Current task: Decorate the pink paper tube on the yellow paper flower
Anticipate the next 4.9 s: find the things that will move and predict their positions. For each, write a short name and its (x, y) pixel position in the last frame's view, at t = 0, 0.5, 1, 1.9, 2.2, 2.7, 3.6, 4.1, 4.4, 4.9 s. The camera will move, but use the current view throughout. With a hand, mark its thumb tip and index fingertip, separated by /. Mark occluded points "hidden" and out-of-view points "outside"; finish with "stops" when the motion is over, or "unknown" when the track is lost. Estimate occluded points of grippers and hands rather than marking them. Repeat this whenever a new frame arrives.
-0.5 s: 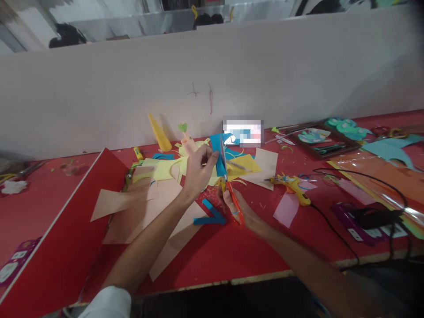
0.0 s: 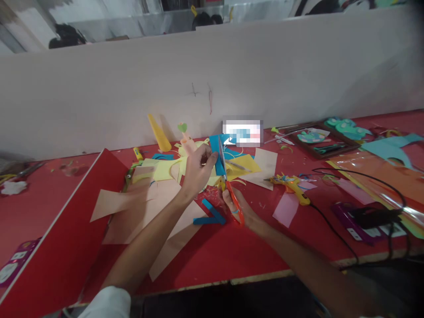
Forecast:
scissors with red and yellow handles: (227, 183) (226, 183) (227, 181) (252, 165) (259, 160) (269, 157) (264, 161) (254, 165) (242, 173) (227, 181)
blue paper sheet piece: (219, 149) (217, 149) (219, 155) (230, 163) (239, 174) (247, 171) (247, 171) (233, 162) stops
freshly cut blue paper strip: hidden hidden hidden hidden hidden hidden hidden (229, 184) (219, 159) (218, 157)
left hand: (217, 153)/(207, 161) (216, 153)/(207, 162) (221, 156)/(209, 165) (231, 166)/(221, 172) (236, 180)/(231, 183) (237, 181)/(236, 183) (236, 183)/(238, 180) (231, 175)/(229, 182) (217, 155)/(215, 164) (213, 153)/(213, 162)

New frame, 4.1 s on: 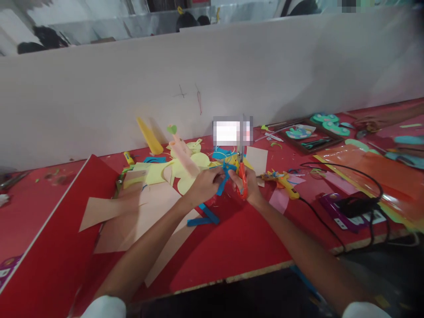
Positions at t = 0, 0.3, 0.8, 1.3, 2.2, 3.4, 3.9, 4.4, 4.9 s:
scissors with red and yellow handles: (241, 164) (227, 172) (211, 181) (210, 181) (227, 165) stops
freshly cut blue paper strip: (223, 184) (211, 159) (209, 158) (210, 158) (220, 180) (226, 180) (230, 185) (236, 180) (239, 169)
left hand: (223, 175)/(221, 181) (207, 156)/(205, 165) (203, 154)/(203, 164) (203, 155)/(202, 165) (204, 155)/(202, 166) (192, 158)/(187, 160) (197, 158)/(191, 155) (194, 156)/(190, 144) (186, 150)/(181, 141)
right hand: (228, 171)/(234, 177) (228, 176)/(220, 188) (209, 191)/(215, 199) (208, 192)/(219, 202) (226, 175)/(234, 177) (224, 173)/(222, 175) (224, 176)/(221, 176) (233, 169)/(230, 169) (240, 162)/(242, 168)

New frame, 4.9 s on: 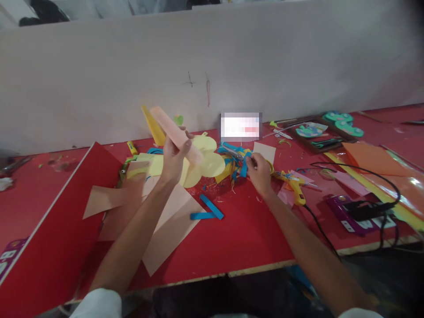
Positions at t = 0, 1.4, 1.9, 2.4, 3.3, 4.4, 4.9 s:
yellow paper flower with pink tube: (195, 157) (206, 168) (206, 168) (206, 167) stops
freshly cut blue paper strip: (245, 165) (224, 183) (224, 181) (211, 183) (215, 179) (213, 183) (212, 183)
freshly cut blue paper strip: hidden (215, 182) (180, 178) hidden hidden (185, 173) (185, 173)
left hand: (193, 142)/(188, 132) (219, 186)/(217, 189) (180, 173)/(180, 175) (206, 169)/(199, 148) (210, 155)/(203, 146) (212, 194)/(212, 189) (211, 192)/(213, 194)
right hand: (248, 157)/(248, 164) (218, 178)/(227, 186) (230, 169)/(233, 184) (217, 186)/(209, 183) (220, 184)/(213, 182) (217, 190)/(215, 194) (249, 184)/(248, 184)

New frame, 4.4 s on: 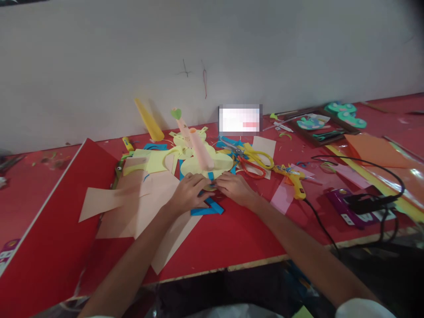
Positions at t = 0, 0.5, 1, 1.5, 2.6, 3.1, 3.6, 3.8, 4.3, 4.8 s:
yellow hot glue gun: (294, 178) (294, 178) (297, 176) (322, 171) (234, 162) (233, 162) (234, 162) (234, 161) (239, 158) (238, 158)
freshly cut blue paper strip: (211, 178) (211, 179) (214, 178) (215, 177) (190, 172) (194, 175) (204, 178) (205, 177) (209, 177) (211, 179)
left hand: (210, 190)/(210, 185) (210, 188)/(211, 189) (210, 185)/(213, 186) (210, 185)/(212, 186) (192, 174)/(191, 175) (195, 175)/(195, 177) (201, 181)/(203, 181) (201, 181)/(203, 182) (208, 183)/(210, 187) (211, 191)/(213, 189)
right hand: (215, 186)/(213, 190) (248, 179)/(247, 179) (289, 183)/(300, 182) (316, 184)/(320, 174) (235, 169)/(238, 164) (238, 169)/(236, 164) (237, 170)/(235, 163) (236, 169)/(239, 163) (239, 166)/(243, 162) (238, 166)/(243, 162)

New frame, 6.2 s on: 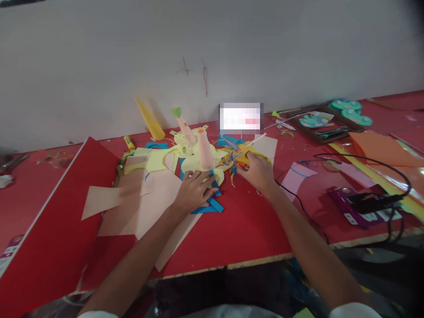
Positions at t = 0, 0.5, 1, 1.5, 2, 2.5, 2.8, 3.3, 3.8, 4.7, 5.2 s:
yellow paper flower with pink tube: (207, 162) (207, 162) (207, 162) (206, 150) (210, 157) (211, 158) (209, 161) stops
yellow hot glue gun: (240, 156) (241, 157) (243, 154) (260, 146) (256, 149) (257, 149) (244, 155) (234, 160) (235, 160) (235, 160) (242, 156)
freshly cut blue paper strip: (216, 186) (215, 186) (213, 183) (230, 162) (230, 158) (228, 157) (228, 158) hidden hidden hidden hidden
blue paper strip: (215, 205) (215, 205) (215, 205) (215, 205) (215, 205) (215, 205) (215, 205) (207, 202) (203, 194) (204, 187) (218, 183)
left hand: (215, 189)/(215, 179) (215, 188)/(214, 177) (201, 164)/(196, 152) (212, 143)/(203, 126) (216, 152)/(204, 142) (215, 154)/(208, 140) (197, 170)/(191, 177) (203, 195)/(197, 191) (200, 183)/(199, 184) (197, 177)/(201, 177) (209, 172)/(211, 173)
right hand: (239, 164)/(244, 160) (239, 164)/(244, 160) (241, 162)/(247, 159) (253, 152)/(260, 151) (248, 156)/(255, 155) (249, 155)/(257, 154) (240, 163)/(246, 159) (236, 167)/(237, 163) (239, 167)/(237, 164) (239, 167)/(237, 163) (243, 163)/(244, 160)

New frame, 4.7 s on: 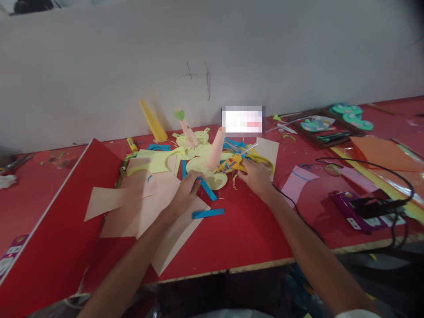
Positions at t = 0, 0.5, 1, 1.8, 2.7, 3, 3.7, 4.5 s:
yellow hot glue gun: (237, 163) (245, 158) (246, 157) (247, 157) (253, 154) (260, 152) (259, 152) (244, 159)
freshly cut blue paper strip: hidden hidden hidden hidden (228, 161) (228, 155) (215, 151) (201, 146)
blue paper strip: (208, 189) (220, 185) (217, 183) (217, 183) (217, 183) (222, 181) (229, 164) (226, 159)
left hand: (199, 179)/(204, 180) (212, 175)/(213, 175) (212, 174)/(212, 169) (217, 189)/(217, 180) (216, 159)/(213, 139) (222, 150)/(220, 138) (215, 152)/(212, 141) (200, 162)/(198, 168)
right hand: (242, 170)/(239, 166) (245, 166)/(247, 163) (246, 165)/(248, 162) (246, 165)/(250, 160) (249, 163)/(254, 159) (253, 158)/(259, 157) (251, 159)/(257, 157) (241, 167)/(246, 164)

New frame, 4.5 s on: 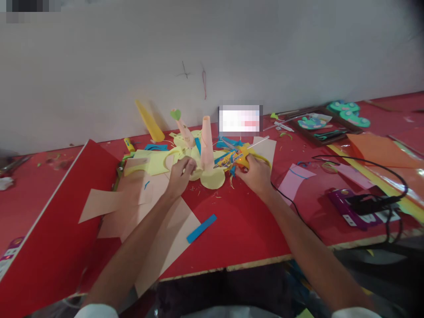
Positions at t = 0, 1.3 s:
left hand: (197, 162)/(196, 167) (217, 221)/(212, 216)

